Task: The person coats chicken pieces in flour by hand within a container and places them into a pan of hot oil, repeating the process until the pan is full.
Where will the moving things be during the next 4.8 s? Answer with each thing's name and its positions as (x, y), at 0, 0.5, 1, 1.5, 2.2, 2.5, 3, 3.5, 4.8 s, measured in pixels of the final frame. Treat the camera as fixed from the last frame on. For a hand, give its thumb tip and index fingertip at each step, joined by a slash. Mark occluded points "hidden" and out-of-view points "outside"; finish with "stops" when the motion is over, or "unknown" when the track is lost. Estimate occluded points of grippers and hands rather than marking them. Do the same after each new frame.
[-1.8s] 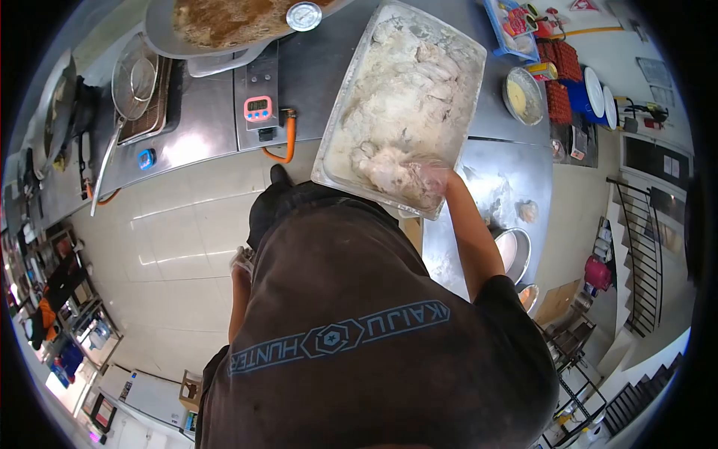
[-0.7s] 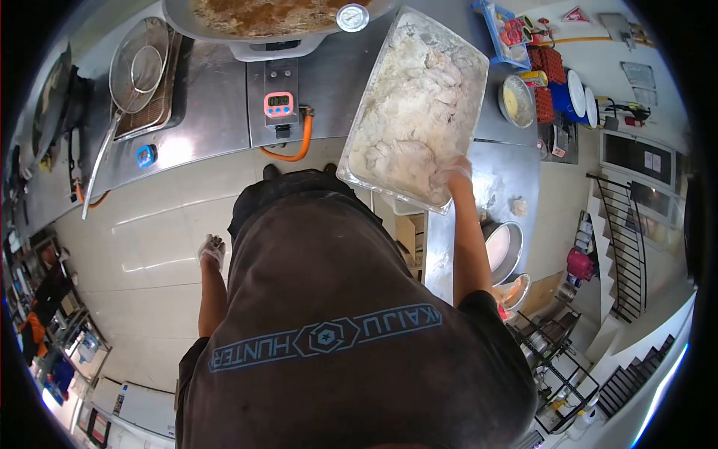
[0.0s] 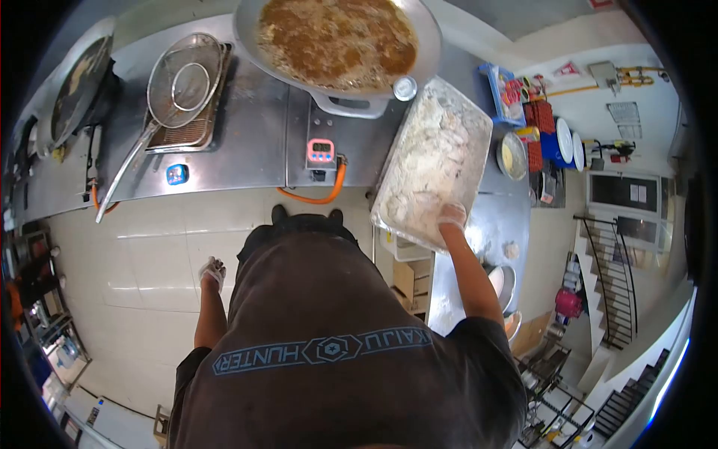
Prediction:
flour-coated chicken piece: (429, 210) (459, 192) (397, 10) outside hidden hidden hidden hidden hidden
flour-coated chicken piece: (449, 140) (449, 140) (449, 140) (449, 140) (449, 140) (449, 140) (453, 137) (473, 136) (430, 186)
left hand: (211, 256)/(215, 260) (211, 259)/(214, 263) (203, 263)/(206, 267) (217, 302)/(223, 304) (222, 270)/(226, 275) (227, 267)/(232, 272) (259, 300)/(265, 305) (261, 306)/(268, 309) (257, 293)/(264, 298)
right hand: (443, 211)/(446, 210) (483, 193)/(480, 192) outside outside (469, 175)/(471, 169) (450, 172)/(452, 169) (469, 143)/(469, 140) (491, 152)/(488, 150) (450, 189)/(447, 182)

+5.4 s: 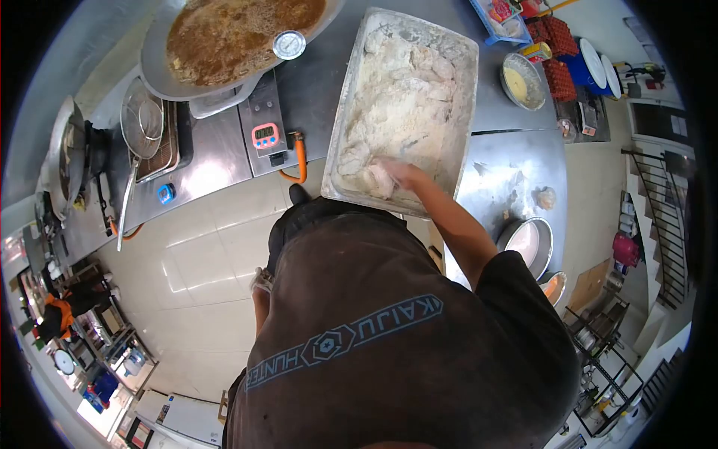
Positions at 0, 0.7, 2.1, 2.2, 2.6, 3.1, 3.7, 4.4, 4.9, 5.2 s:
flour-coated chicken piece: (378, 180) (405, 153) (168, 54) (170, 56) (133, 78) hidden hidden hidden hidden hidden
flour-coated chicken piece: (425, 58) (425, 58) (425, 58) (425, 58) (425, 58) (425, 58) (427, 59) (425, 58) (418, 155) (417, 142)
left hand: (257, 267)/(264, 272) (259, 268)/(267, 272) (221, 272)/(224, 276) (223, 276)/(226, 279) (231, 279)/(233, 284) (228, 266)/(233, 269) (258, 280)/(266, 283) (249, 267)/(257, 269) (264, 288)/(271, 289) (257, 275)/(263, 275)
right hand: (377, 165)/(369, 168) (419, 172)/(420, 170) (183, 44)/(189, 36) (185, 45)/(190, 39) (166, 21)/(178, 12) (454, 91)/(454, 86) (434, 68)/(436, 64) (428, 53)/(433, 46) (404, 160)/(412, 156) (369, 175)/(363, 175)

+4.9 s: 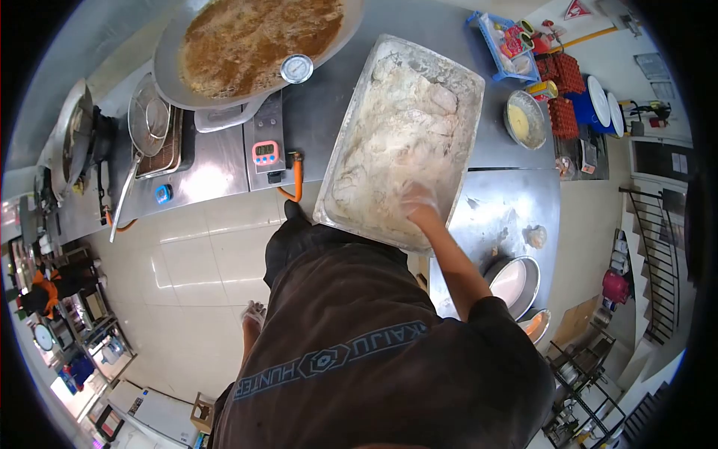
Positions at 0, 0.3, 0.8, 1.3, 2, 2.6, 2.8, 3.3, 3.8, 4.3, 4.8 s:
flour-coated chicken piece: (413, 189) (413, 176) (413, 176) (413, 176) (393, 174) (352, 157) (366, 145) (403, 178) stops
flour-coated chicken piece: (350, 182) (350, 182) (350, 182) (349, 172) (355, 184) (355, 184) (355, 184) (355, 184) (331, 181) (354, 161) (361, 208)
left hand: (250, 300)/(256, 302) (244, 286)/(250, 287) (251, 282)/(258, 284) (249, 287)/(258, 288) (241, 288)/(247, 290) (243, 283)/(251, 286) (253, 298)/(260, 301) (248, 284)/(255, 286) (250, 290)/(258, 292) (237, 276)/(244, 279) (247, 284)/(254, 286)
right hand: (399, 193)/(407, 189) (362, 204)/(356, 203) (372, 201)/(363, 199) (344, 174)/(347, 171) (387, 172)/(393, 168) (361, 147)/(359, 146) (388, 134)/(377, 133) (387, 207)/(385, 202) (321, 178)/(319, 179) (338, 167)/(350, 143) (358, 192)/(355, 186)

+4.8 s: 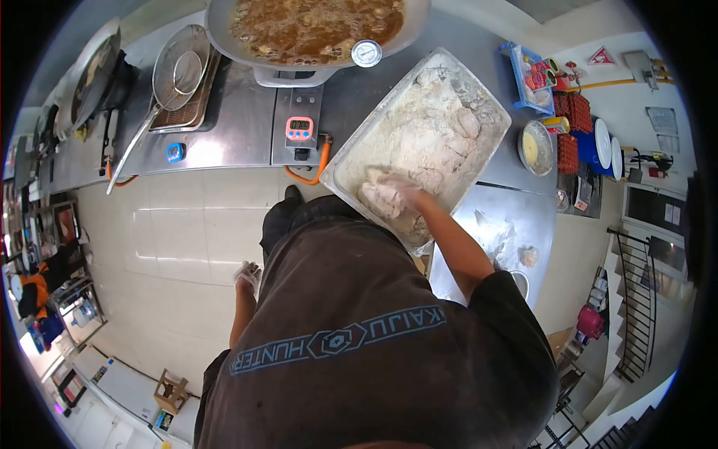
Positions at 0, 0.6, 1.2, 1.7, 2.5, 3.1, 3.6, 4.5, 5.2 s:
flour-coated chicken piece: (426, 177) (426, 177) (397, 173) (413, 140) (249, 15) stops
left hand: (245, 260)/(251, 263) (247, 260)/(253, 263) (215, 245)/(220, 248) (202, 237)/(207, 241) (208, 265)/(212, 269) (202, 248)/(205, 252) (203, 238)/(208, 243) (213, 242)/(219, 246) (207, 239)/(212, 244)
right hand: (384, 182)/(379, 177) (396, 193)/(396, 186) (400, 174)/(411, 178) (420, 134)/(437, 129) (248, 7)/(254, 4) outside (411, 174)/(411, 171) (384, 208)/(378, 200) (384, 202)/(387, 201)

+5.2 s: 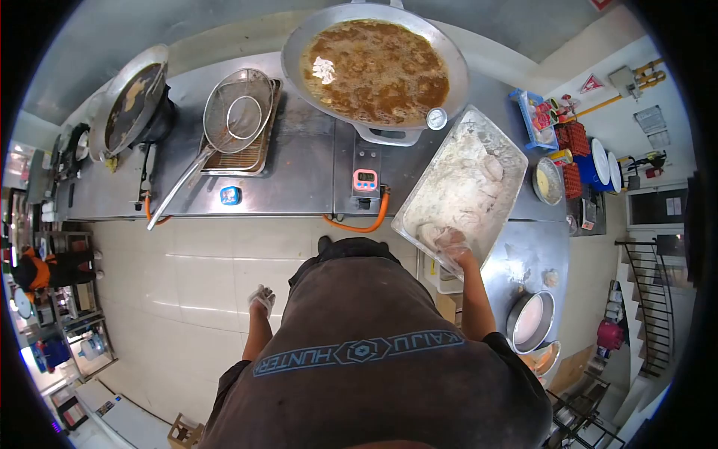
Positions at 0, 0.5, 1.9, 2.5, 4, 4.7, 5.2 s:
flour-coated chicken piece: (433, 236) (483, 180) (372, 99) stops
flour-coated chicken piece: (488, 189) (488, 189) (488, 189) (482, 209) (437, 87) (427, 81) hidden
left hand: (260, 285)/(266, 289) (261, 293)/(266, 297) (254, 280)/(259, 285) (296, 297)/(304, 303) (259, 303)/(266, 306) (277, 305)/(283, 309) (278, 286)/(286, 290)
right hand: (440, 242)/(442, 242) (490, 183)/(493, 180) (499, 206)/(500, 207) (477, 218)/(473, 214) (456, 74)/(449, 70) (516, 155)/(517, 154) (493, 163)/(493, 161)

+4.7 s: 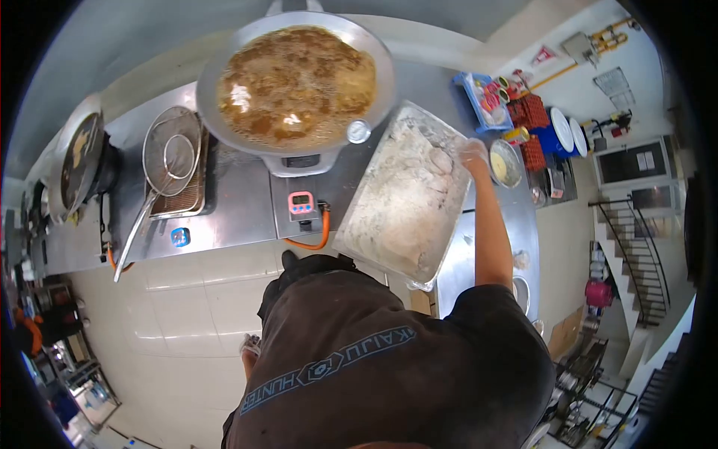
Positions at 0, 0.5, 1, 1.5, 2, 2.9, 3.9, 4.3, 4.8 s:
flour-coated chicken piece: (441, 161) (433, 154) (447, 171) (402, 221) (399, 225) (310, 70) (208, 63) hidden hidden
left hand: (246, 333)/(252, 336) (240, 317)/(248, 320) (276, 355)/(287, 357) (239, 315)/(247, 317) (232, 326)/(238, 332) (212, 319)/(218, 322) (220, 326)/(226, 328) (222, 308)/(229, 310) (259, 327)/(267, 330)
right hand: (460, 148)/(462, 145) (438, 157)/(439, 155) (451, 169)/(447, 166) (411, 221)/(414, 219) (409, 230)/(410, 224) (336, 58)/(347, 50) (364, 73)/(362, 55) (438, 222)/(438, 216) (443, 174)/(442, 167)

